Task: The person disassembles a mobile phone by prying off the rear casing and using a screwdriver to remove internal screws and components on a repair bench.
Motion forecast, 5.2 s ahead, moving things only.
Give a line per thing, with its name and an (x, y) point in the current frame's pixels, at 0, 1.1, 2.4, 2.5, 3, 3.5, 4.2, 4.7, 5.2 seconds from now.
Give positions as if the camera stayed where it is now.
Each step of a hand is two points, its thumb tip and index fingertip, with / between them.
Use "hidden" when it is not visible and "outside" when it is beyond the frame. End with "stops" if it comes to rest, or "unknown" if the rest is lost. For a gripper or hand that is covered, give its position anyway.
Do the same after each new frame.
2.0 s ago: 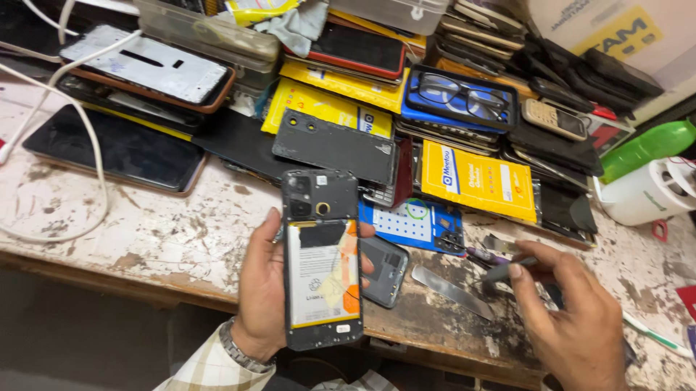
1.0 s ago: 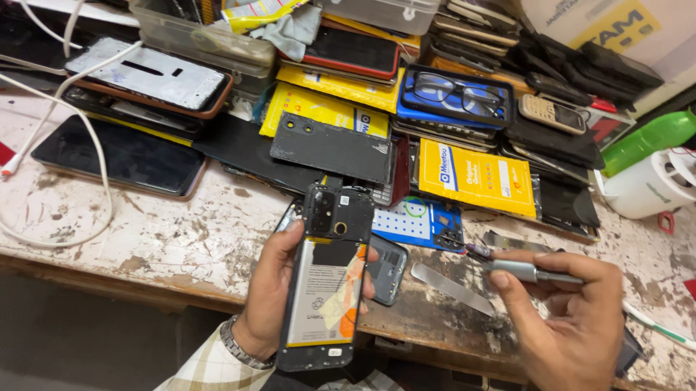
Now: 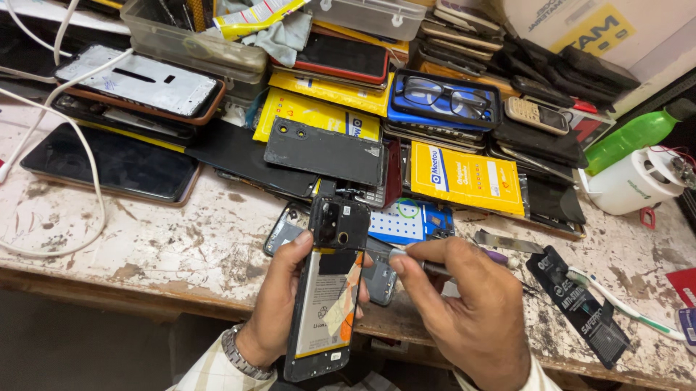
opened smartphone with exposed battery: (328, 289) (329, 287) (317, 292) (318, 292) (317, 291) (319, 290) (325, 312) (325, 302) (327, 292)
silver precision screwdriver: (419, 263) (414, 256) (428, 262) (423, 267) (408, 266) (408, 265) (407, 270) (431, 264) (372, 264)
black motherboard cover plate: (341, 225) (338, 221) (329, 225) (330, 226) (331, 225) (333, 225) (340, 244) (338, 236) (341, 228)
left hand: (302, 233)/(363, 249) (299, 229)/(365, 251) (290, 230)/(352, 247) (290, 229)/(353, 245) (290, 229)/(353, 241) (295, 225)/(360, 251) (299, 244)/(359, 266) (307, 234)/(376, 263) (292, 226)/(362, 257)
right hand: (401, 265)/(416, 258) (410, 271)/(408, 241) (424, 277)/(421, 255) (415, 280)/(414, 259) (399, 280)/(400, 259) (400, 282)/(400, 261) (400, 282)/(399, 259) (431, 277)/(433, 255) (370, 278)/(375, 250)

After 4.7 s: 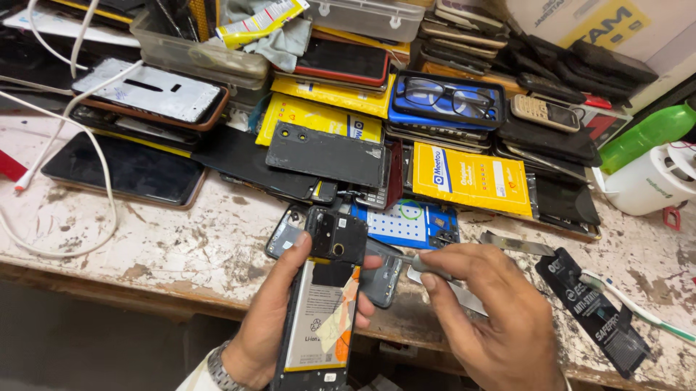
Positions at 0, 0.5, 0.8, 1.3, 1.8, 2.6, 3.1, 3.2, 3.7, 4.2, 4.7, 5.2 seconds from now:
opened smartphone with exposed battery: (323, 303) (326, 294) (327, 294) (333, 297) (336, 297) (339, 298) (334, 295) (335, 296) (337, 297) (335, 297) (332, 295) (336, 321)
silver precision screwdriver: (428, 266) (366, 265) (362, 263) (362, 261) (365, 260) (389, 253) (367, 254) (387, 253) (392, 255) (376, 255) (389, 258) (390, 277)
black motherboard cover plate: (337, 238) (340, 229) (341, 229) (346, 232) (347, 232) (351, 233) (344, 229) (346, 231) (348, 231) (348, 230) (340, 228) (350, 256)
left hand: (305, 236)/(376, 265) (291, 228)/(361, 259) (299, 229)/(363, 274) (303, 234)/(364, 264) (304, 232)/(363, 265) (312, 234)/(364, 273) (308, 232)/(361, 272) (312, 231)/(363, 277) (312, 233)/(365, 277) (309, 232)/(363, 271) (302, 233)/(367, 266) (304, 248)/(373, 288)
right hand: (429, 279)/(430, 257) (365, 279)/(368, 251) (363, 278)/(364, 248) (367, 280)/(365, 253) (365, 264)/(371, 237) (374, 262)/(381, 225) (375, 278)/(365, 264) (368, 272)/(378, 228) (373, 266)/(387, 206) (382, 247)/(380, 218) (389, 270)/(385, 248) (398, 292)/(392, 271)

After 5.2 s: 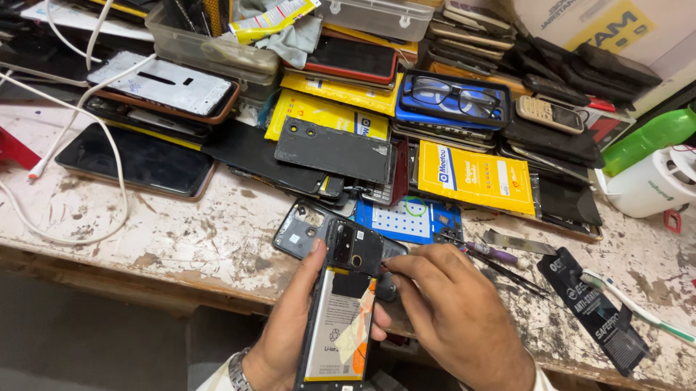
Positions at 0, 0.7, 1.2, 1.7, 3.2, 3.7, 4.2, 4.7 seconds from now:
opened smartphone with exposed battery: (341, 313) (343, 295) (346, 293) (349, 292) (331, 296) (338, 315) stops
silver precision screwdriver: (395, 272) (423, 247) (416, 242) (409, 241) (438, 250) (428, 265) (429, 259) (422, 257)
black motherboard cover plate: (356, 250) (362, 232) (363, 233) (364, 233) (344, 234) (351, 252) stops
left hand: (312, 242)/(378, 282) (317, 221)/(369, 198) (321, 228)/(371, 206) (321, 230)/(366, 209) (304, 230)/(385, 253) (309, 247)/(384, 262) (307, 249)/(383, 259) (308, 244)/(383, 254)
right hand: (403, 287)/(397, 265) (415, 256)/(425, 231) (408, 252)/(420, 229) (413, 261)/(408, 233) (431, 263)/(431, 241) (427, 280)/(424, 262) (421, 269)/(424, 250) (422, 276)/(415, 248)

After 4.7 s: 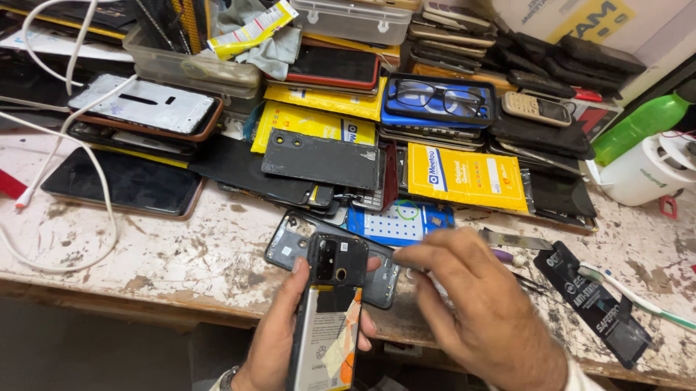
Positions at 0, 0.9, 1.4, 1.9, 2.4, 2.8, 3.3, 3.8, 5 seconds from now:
silver precision screwdriver: (413, 262) (419, 252) (422, 259) (429, 264) (389, 256) (385, 251) (382, 259) (396, 254) (429, 249)
black motherboard cover plate: (339, 262) (336, 261) (329, 256) (345, 257) (352, 264) (354, 266) (355, 266) (356, 266) (339, 258)
left hand: (299, 256)/(376, 261) (290, 261)/(355, 259) (288, 255)/(364, 262) (305, 255)/(377, 262) (311, 263)/(375, 275) (313, 270)/(369, 271) (315, 265)/(373, 292) (314, 266)/(373, 269) (306, 257)/(376, 268)
right hand: (415, 281)/(406, 253) (415, 258)/(412, 231) (423, 273)/(415, 252) (430, 275)/(429, 254) (384, 264)/(384, 243) (388, 256)/(393, 236) (381, 272)/(377, 248) (398, 267)/(388, 242) (425, 258)/(426, 238)

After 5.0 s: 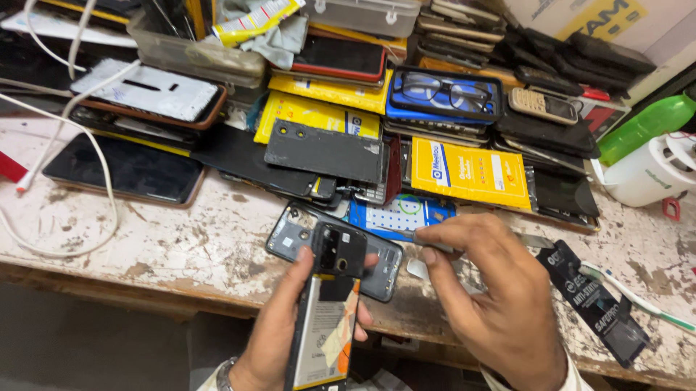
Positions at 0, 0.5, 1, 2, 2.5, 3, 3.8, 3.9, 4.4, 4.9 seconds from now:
opened smartphone with exposed battery: (327, 315) (326, 312) (338, 304) (344, 303) (346, 302) (344, 299) (322, 332) (310, 339) (291, 327) (310, 303)
silver precision screwdriver: (433, 242) (465, 260) (458, 255) (457, 267) stops
black motherboard cover plate: (340, 251) (337, 246) (352, 240) (347, 237) (350, 236) (358, 238) (364, 223) (373, 220) (358, 243) (345, 238)
left hand: (307, 248)/(377, 261) (292, 247)/(368, 255) (308, 235)/(382, 240) (322, 238)/(375, 271) (325, 234)/(376, 262) (322, 229)/(381, 255) (292, 265)/(358, 263) (283, 270)/(354, 268) (247, 262)/(324, 251) (268, 236)/(346, 226)
right hand: (428, 252)/(429, 232) (454, 271)/(462, 253) (457, 258)/(467, 249) (376, 280)/(367, 229) (378, 300)/(365, 233) (402, 257)/(374, 210) (383, 227)/(373, 199) (389, 219)/(383, 192) (367, 220)/(366, 212) (395, 234)/(394, 205)

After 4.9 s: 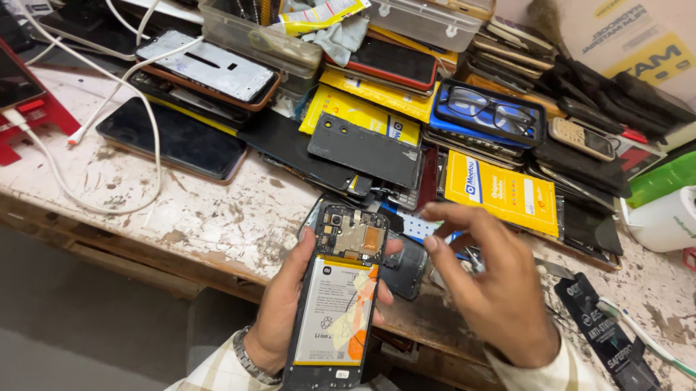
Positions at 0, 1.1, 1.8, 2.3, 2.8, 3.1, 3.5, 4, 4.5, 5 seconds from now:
opened smartphone with exposed battery: (337, 298) (358, 282) (356, 276) (360, 279) (341, 245) (349, 233) (324, 206) stops
silver precision screwdriver: (495, 283) (495, 283) (495, 283) (495, 283) (495, 283) (495, 283) (484, 271) (494, 266) (419, 268) (417, 261)
left hand: (305, 226)/(381, 228) (330, 222)/(388, 244) (329, 223)/(377, 231) (331, 219)/(388, 243) (280, 193)/(371, 179) (276, 197)/(383, 195) (265, 192)/(362, 177) (264, 201)/(352, 175) (271, 214)/(345, 180) (284, 222)/(347, 182)
right hand: (431, 243)/(432, 215) (395, 260)/(397, 246) (381, 254)/(381, 238) (380, 251)/(388, 248) (379, 315)/(370, 280) (380, 303)/(374, 269) (481, 277)/(497, 269) (483, 272)/(493, 255) (412, 276)/(418, 256) (406, 276)/(415, 256)

